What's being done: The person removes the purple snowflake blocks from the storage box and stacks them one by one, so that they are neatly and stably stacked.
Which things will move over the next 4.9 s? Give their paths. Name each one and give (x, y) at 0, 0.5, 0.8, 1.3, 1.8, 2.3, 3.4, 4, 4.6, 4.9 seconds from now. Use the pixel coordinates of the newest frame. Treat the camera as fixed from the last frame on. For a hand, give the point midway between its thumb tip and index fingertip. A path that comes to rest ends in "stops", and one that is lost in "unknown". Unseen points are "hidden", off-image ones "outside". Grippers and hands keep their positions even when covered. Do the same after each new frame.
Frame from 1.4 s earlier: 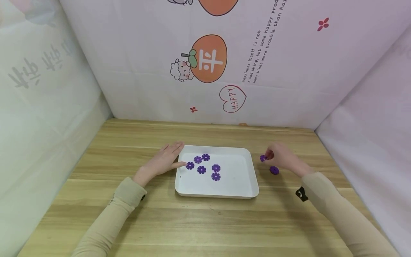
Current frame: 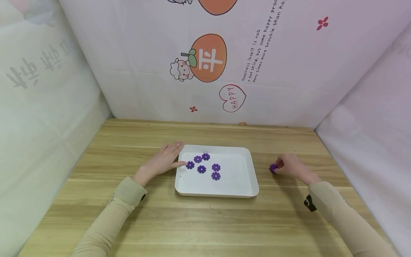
right hand: (280, 170) (280, 170) (280, 170) (280, 171) (282, 168) (276, 161) (253, 157) (242, 156) (232, 157) (229, 159)

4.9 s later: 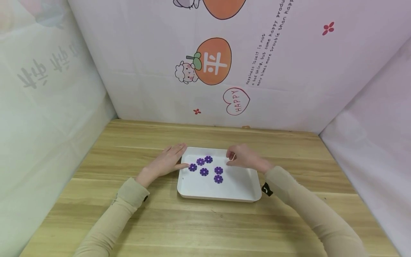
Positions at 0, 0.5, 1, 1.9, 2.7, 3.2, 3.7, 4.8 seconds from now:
purple snowflake block: (218, 171) (218, 171) (218, 171) (218, 170) (219, 169) (224, 166) (232, 165) (249, 162)
right hand: (232, 162) (227, 166) (225, 170) (225, 170) (226, 169) (231, 167) (238, 166) (256, 164)

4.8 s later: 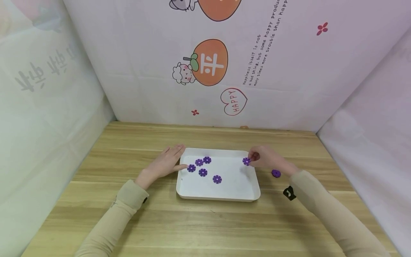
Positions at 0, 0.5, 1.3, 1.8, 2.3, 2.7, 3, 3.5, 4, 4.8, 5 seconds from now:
purple snowflake block: (247, 161) (255, 161) (269, 165) (275, 168) stops
right hand: (254, 163) (261, 163) (276, 167) (281, 170) (283, 173) stops

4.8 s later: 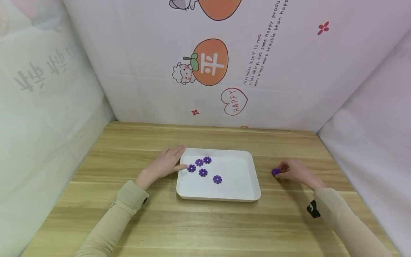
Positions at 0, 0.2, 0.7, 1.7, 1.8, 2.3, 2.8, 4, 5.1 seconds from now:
right hand: (282, 174) (282, 175) (280, 168) (250, 162) (248, 162) (236, 165) (227, 170) (221, 179) (223, 179)

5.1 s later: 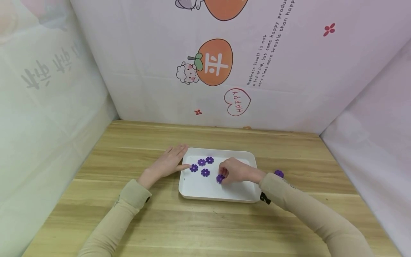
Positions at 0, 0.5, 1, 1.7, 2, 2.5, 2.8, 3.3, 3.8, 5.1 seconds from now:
purple snowflake block: (220, 178) (225, 176) (228, 174) (247, 164) (257, 163) (269, 165) (275, 167) (279, 171) stops
right hand: (226, 180) (231, 178) (234, 176) (253, 167) (262, 166) (275, 168) (280, 170) (284, 174) (285, 175) (282, 169)

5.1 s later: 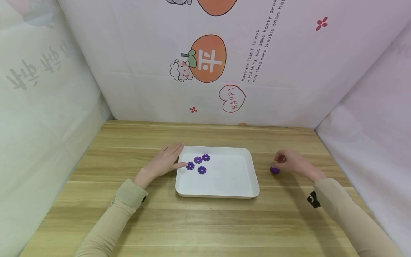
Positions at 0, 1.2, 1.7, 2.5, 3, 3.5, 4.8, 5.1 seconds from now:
right hand: (278, 165) (241, 150) (228, 152) (215, 156) (211, 158) (209, 158) (212, 162) (212, 161)

